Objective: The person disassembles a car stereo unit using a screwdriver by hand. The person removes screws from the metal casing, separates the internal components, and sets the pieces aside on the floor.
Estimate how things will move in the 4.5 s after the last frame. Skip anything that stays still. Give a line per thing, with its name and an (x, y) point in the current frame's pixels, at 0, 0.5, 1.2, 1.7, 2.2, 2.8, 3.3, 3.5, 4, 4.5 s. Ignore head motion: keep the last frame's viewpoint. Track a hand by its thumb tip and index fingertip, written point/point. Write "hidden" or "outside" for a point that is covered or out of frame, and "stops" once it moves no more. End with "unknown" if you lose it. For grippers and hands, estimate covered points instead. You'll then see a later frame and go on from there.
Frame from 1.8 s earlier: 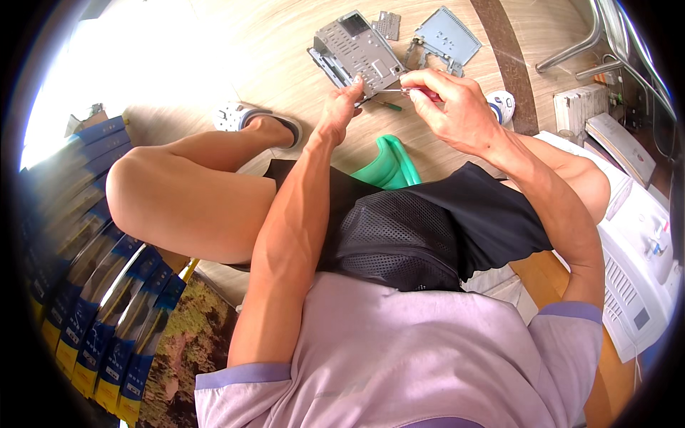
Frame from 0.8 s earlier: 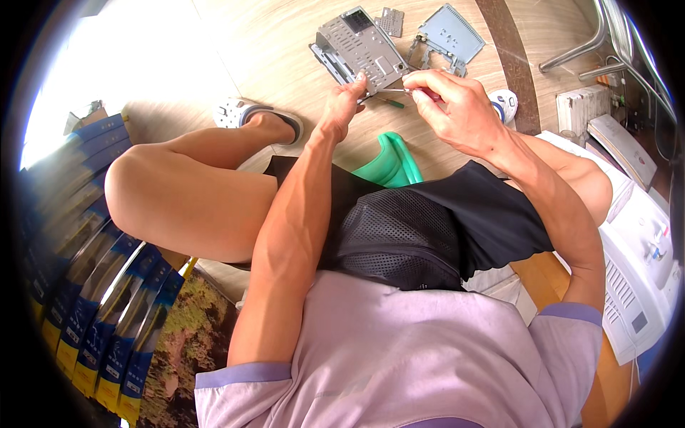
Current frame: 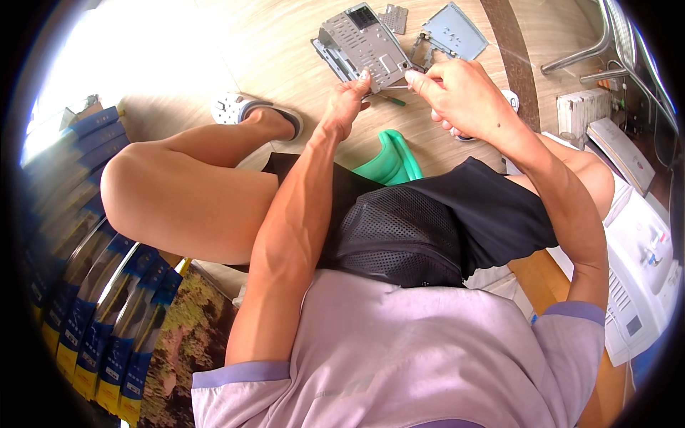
red-handled screwdriver: (420, 89) (401, 92) (401, 93) hidden hidden hidden hidden hidden hidden hidden
left hand: (366, 71)/(376, 87) (367, 73)/(378, 87) (366, 75)/(364, 87) (370, 98)/(373, 84) (377, 93)/(373, 84) (372, 95)/(372, 84) (374, 91)/(373, 82) (374, 94)/(373, 86) stops
right hand: (411, 76)/(432, 105) (415, 98)/(407, 82) (410, 96)/(398, 78) (405, 92)/(392, 76) (403, 99)/(387, 79) (396, 102)/(383, 82) (395, 104)/(379, 78) (393, 105)/(377, 79) (390, 112)/(375, 84) (392, 111)/(376, 87)

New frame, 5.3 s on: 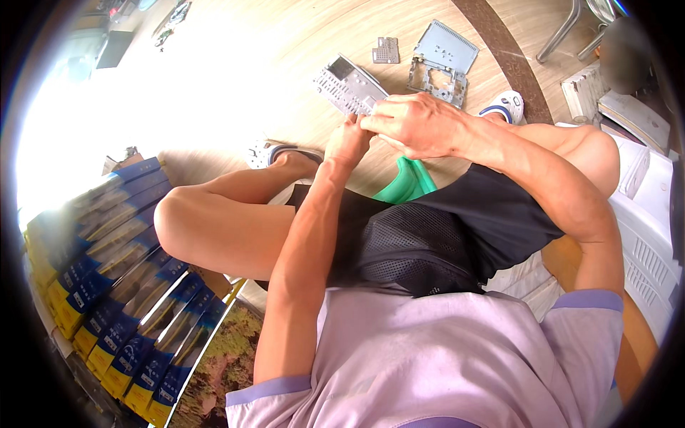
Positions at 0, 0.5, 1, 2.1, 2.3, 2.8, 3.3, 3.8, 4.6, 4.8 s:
red-handled screwdriver: hidden (411, 72) (415, 92) (421, 91) (420, 89) (420, 90) (421, 90) (421, 90) (419, 91) (414, 92)
left hand: (371, 131)/(365, 122) (378, 126)/(365, 121) (367, 121)/(355, 126) (377, 107)/(368, 114) stops
right hand: (390, 131)/(370, 121) (408, 74)/(400, 64) (414, 96)/(409, 86) (423, 95)/(417, 87) (422, 91)/(417, 83) (422, 91)/(417, 84) (419, 92)/(413, 81) (419, 90)/(413, 80) (415, 86)/(418, 73) (408, 90)/(402, 75)

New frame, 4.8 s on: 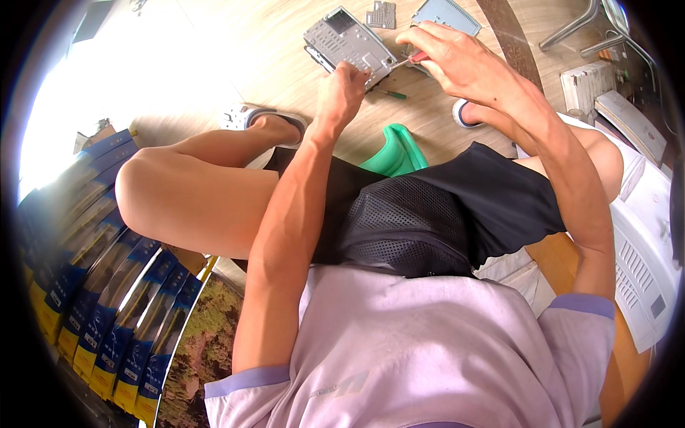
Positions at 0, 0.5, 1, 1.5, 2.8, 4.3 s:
gray metal car stereo unit: (350, 47) (350, 47) (348, 48) (365, 54) (365, 54) (339, 48)
left hand: (367, 72)/(355, 77) (367, 71)/(357, 78) (366, 72)/(356, 78) (372, 40)/(362, 49) (411, 7)/(404, 15) (376, 80)/(373, 72)
right hand: (411, 55)/(405, 38) (418, 56)/(407, 43) (423, 51)/(409, 40) (424, 71)/(418, 66) (424, 74)/(433, 67) (396, 71)/(389, 58)

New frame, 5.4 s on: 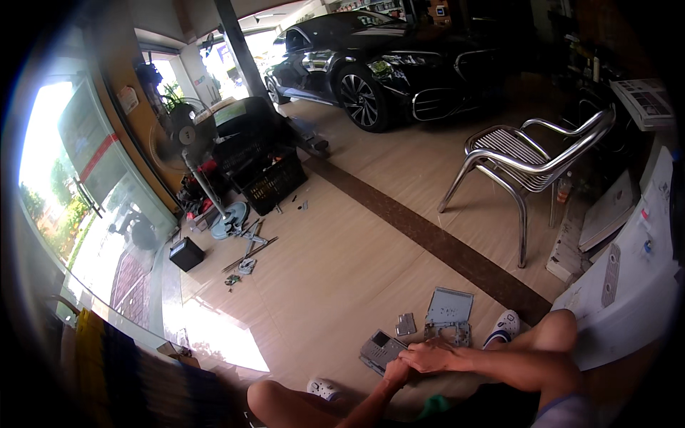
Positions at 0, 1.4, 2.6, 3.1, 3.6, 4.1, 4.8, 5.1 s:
left hand: (410, 367)/(407, 367) (413, 363)/(409, 358) (419, 362)/(418, 358) (419, 360)/(422, 352) (417, 361)/(410, 352) (411, 361)/(406, 352) (416, 350)/(412, 342) (413, 354)/(411, 346)
right hand: (410, 361)/(407, 358) (405, 364)/(398, 357) (412, 358)/(404, 353) (416, 355)/(411, 351) (415, 324)/(410, 321) (421, 302)/(424, 299) stops

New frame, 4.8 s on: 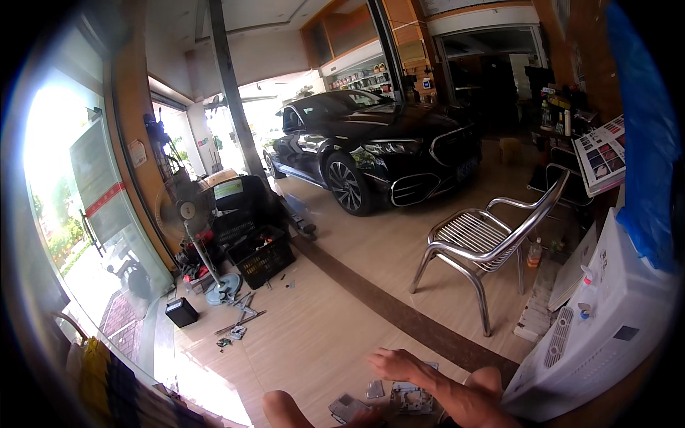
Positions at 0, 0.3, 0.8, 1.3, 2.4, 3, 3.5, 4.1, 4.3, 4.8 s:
left hand: (383, 410)/(381, 403) (381, 413)/(380, 406) (386, 416)/(386, 409) (386, 415)/(384, 413) (391, 413)/(389, 409) (389, 415)/(385, 410) (385, 416)/(384, 412) (376, 415)/(373, 411) (375, 415)/(373, 412) (370, 416)/(372, 412)
right hand: (374, 365)/(373, 362) (372, 367)/(374, 366) (377, 366)/(374, 364) (371, 368)/(364, 366) (385, 373)/(381, 372) (385, 375)/(380, 374) (382, 375)/(377, 372) (386, 366)/(384, 362) (388, 365)/(386, 363) (384, 357)/(381, 357)

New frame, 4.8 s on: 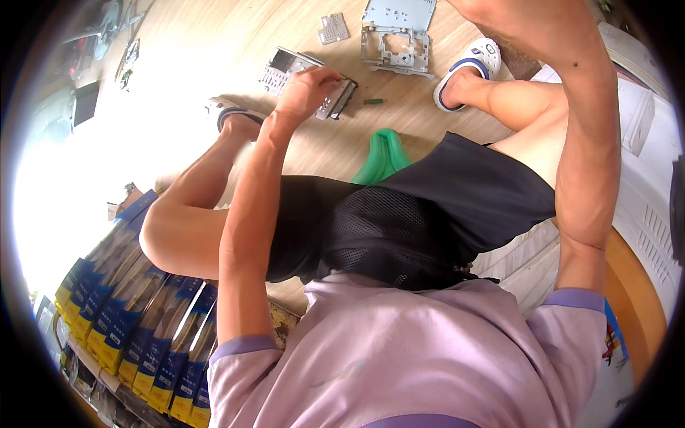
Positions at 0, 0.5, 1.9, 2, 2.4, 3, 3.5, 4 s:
gray metal car stereo unit: (307, 82) (310, 76) (310, 76) (310, 76) (317, 65) (343, 65) (376, 32) (385, 44)
left hand: (334, 84)/(336, 75) (321, 92)/(325, 72) (312, 101)/(347, 67) (306, 100)/(348, 69) (312, 100)/(358, 68) (350, 74)/(384, 51) (385, 14)/(385, 25) (389, 11)/(388, 22)

